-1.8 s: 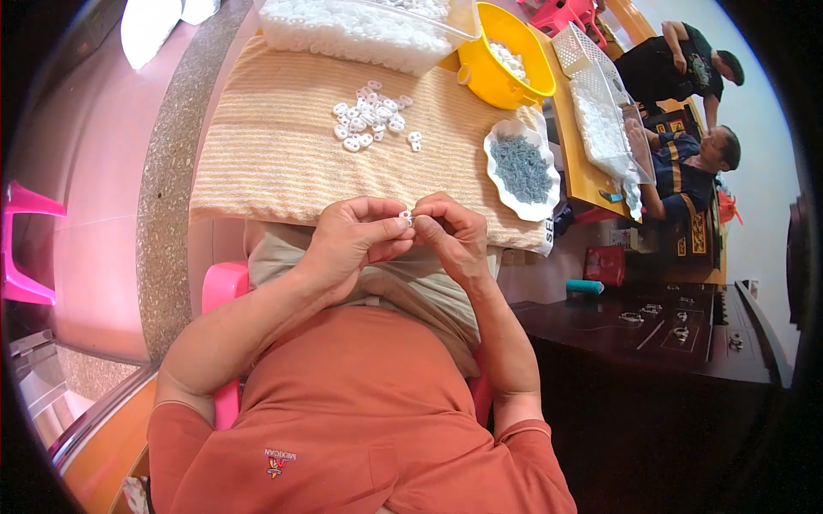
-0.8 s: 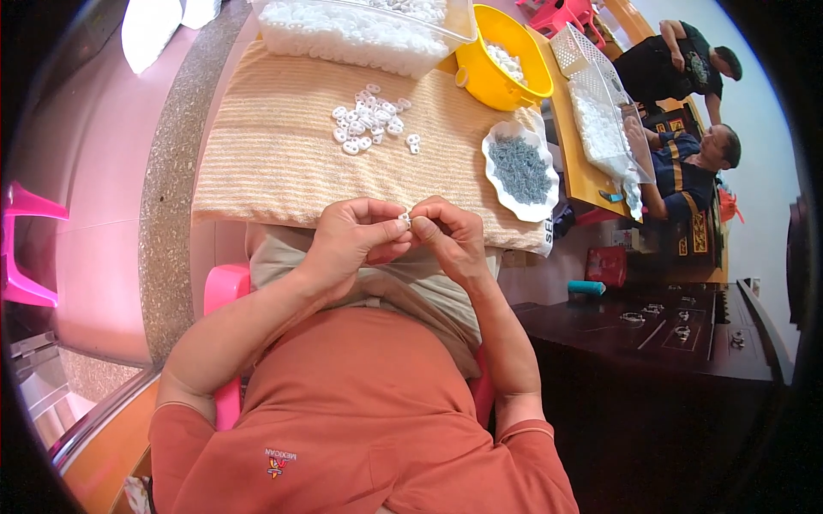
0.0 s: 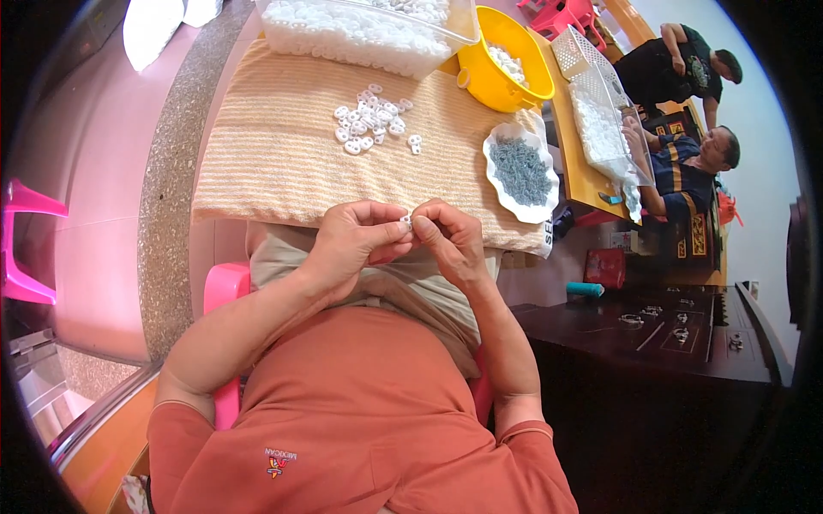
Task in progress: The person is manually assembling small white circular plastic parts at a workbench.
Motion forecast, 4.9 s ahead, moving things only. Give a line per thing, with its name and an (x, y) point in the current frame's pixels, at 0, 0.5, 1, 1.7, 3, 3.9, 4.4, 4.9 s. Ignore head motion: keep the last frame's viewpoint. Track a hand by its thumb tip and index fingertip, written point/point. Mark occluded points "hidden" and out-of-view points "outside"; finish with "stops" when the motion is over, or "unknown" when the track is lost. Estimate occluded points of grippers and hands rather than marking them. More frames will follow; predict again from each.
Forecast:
white oval plastic housing: (414, 140) (414, 140) (414, 140) (414, 140) hidden (441, 145) stops
right hand: (417, 221)/(412, 223) (417, 219)/(410, 223) (419, 220)/(413, 218) (415, 220)/(409, 220) (423, 147)/(423, 138) (433, 150)/(434, 140) (436, 151)/(435, 138) (429, 157)/(431, 145)

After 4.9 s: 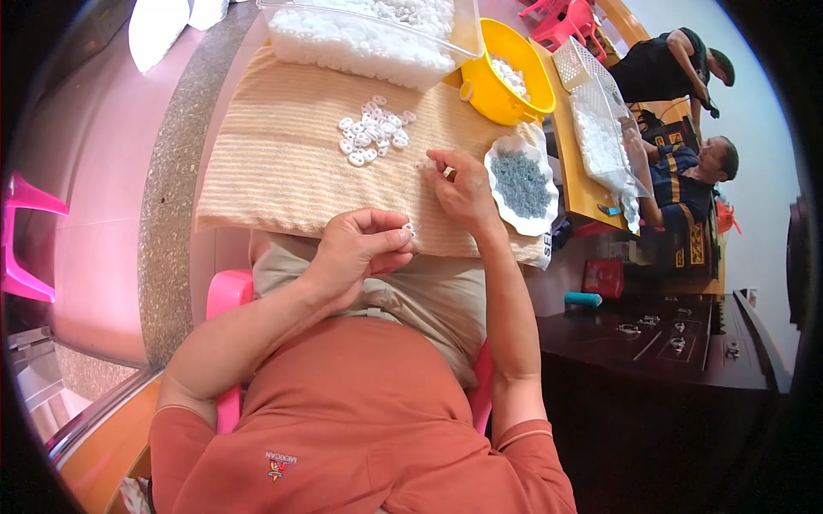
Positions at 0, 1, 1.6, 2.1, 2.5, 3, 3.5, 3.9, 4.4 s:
white oval plastic housing: (445, 164) (442, 174) (436, 191) (434, 195) (434, 198) (430, 222) (426, 226) stops
right hand: (432, 170)/(434, 158) (438, 185)/(438, 168) (435, 197)/(431, 183) (430, 203)/(428, 185) (431, 207)/(429, 188) (428, 233)/(423, 208) (424, 236)/(420, 213) stops

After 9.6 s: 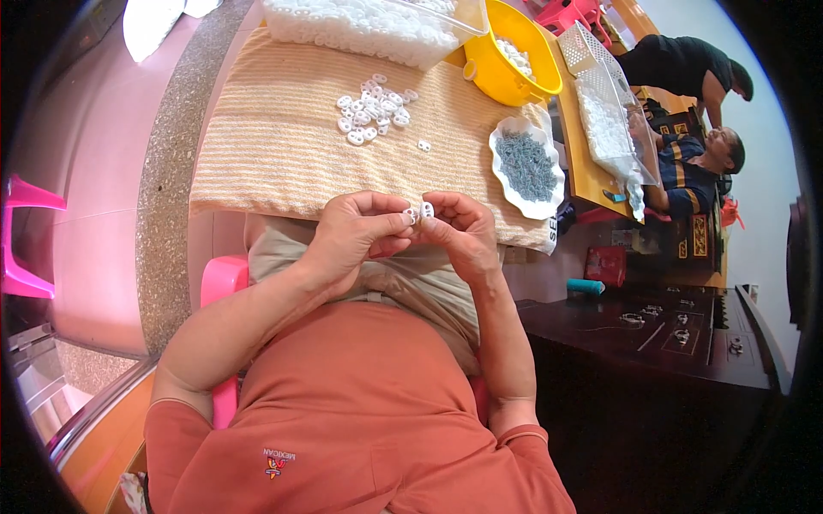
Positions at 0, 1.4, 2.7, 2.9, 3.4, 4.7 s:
small white plastic insert: (410, 216) (412, 219) (411, 220) (412, 223) (414, 225) (422, 236)
white oval plastic housing: (427, 211) (421, 215) (418, 219) (418, 221) (421, 224) (424, 235)
left hand: (405, 214)/(406, 208) (405, 219)/(407, 212) (407, 221)/(409, 216) (407, 223)/(409, 219) (408, 225)/(410, 219) (417, 233)/(416, 235)
right hand: (427, 219)/(424, 199) (423, 226)/(418, 203) (422, 230)/(414, 207) (421, 235)/(414, 210) (421, 239)/(418, 213) (418, 251)/(420, 227)

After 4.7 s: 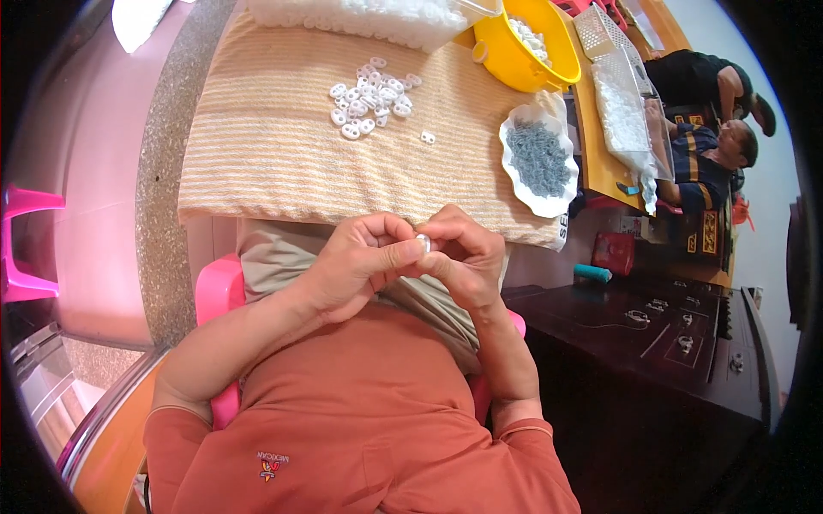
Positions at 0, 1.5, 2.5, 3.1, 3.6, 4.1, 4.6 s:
small white plastic insert: (427, 137) (426, 134) (411, 216) (415, 224) (416, 225) (417, 223) (408, 215)
left hand: (416, 242)/(415, 244) (413, 227)/(413, 226) (398, 208)/(402, 206) (410, 228)/(415, 214) (402, 215)/(408, 206) (406, 217)/(417, 215) (391, 199)/(404, 208)
right hand: (418, 260)/(419, 233) (437, 136)/(438, 125) (415, 216)/(407, 211) (417, 204)/(411, 200) (420, 217)/(411, 206) (420, 218)/(419, 214) (412, 217)/(409, 209)

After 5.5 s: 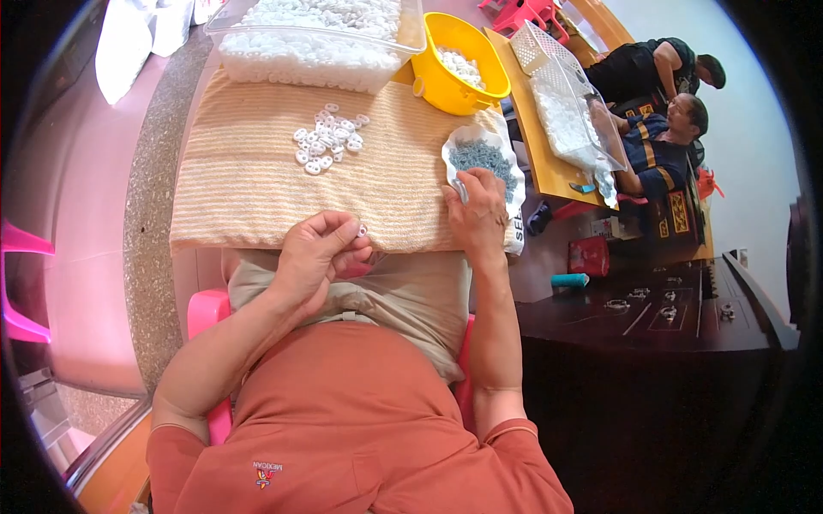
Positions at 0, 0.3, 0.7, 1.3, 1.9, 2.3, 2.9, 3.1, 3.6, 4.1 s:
small white plastic insert: (363, 231) (366, 234) (366, 234) (366, 237) (368, 238) (369, 237) (377, 243) (376, 241) (374, 235) (371, 229)
tiny gray spring: hidden hidden hidden hidden (459, 177) (459, 175) (381, 245) hidden hidden hidden
left hand: (351, 222)/(354, 222) (358, 226)/(359, 224) (357, 228)/(360, 225) (358, 228)/(360, 226) (359, 229)/(362, 228) (360, 230)/(363, 229) (371, 245)/(373, 239) (375, 250)/(375, 245) (372, 248)/(372, 246) (363, 232)/(363, 230)
right hand: (451, 191)/(460, 176) (450, 190)/(462, 180) (450, 188)/(460, 179) (448, 184)/(454, 179) (461, 182)/(465, 179) (457, 182)/(463, 181) (387, 251)/(387, 243) (387, 259)/(388, 250) (384, 261)/(385, 252) (382, 234)/(378, 232)

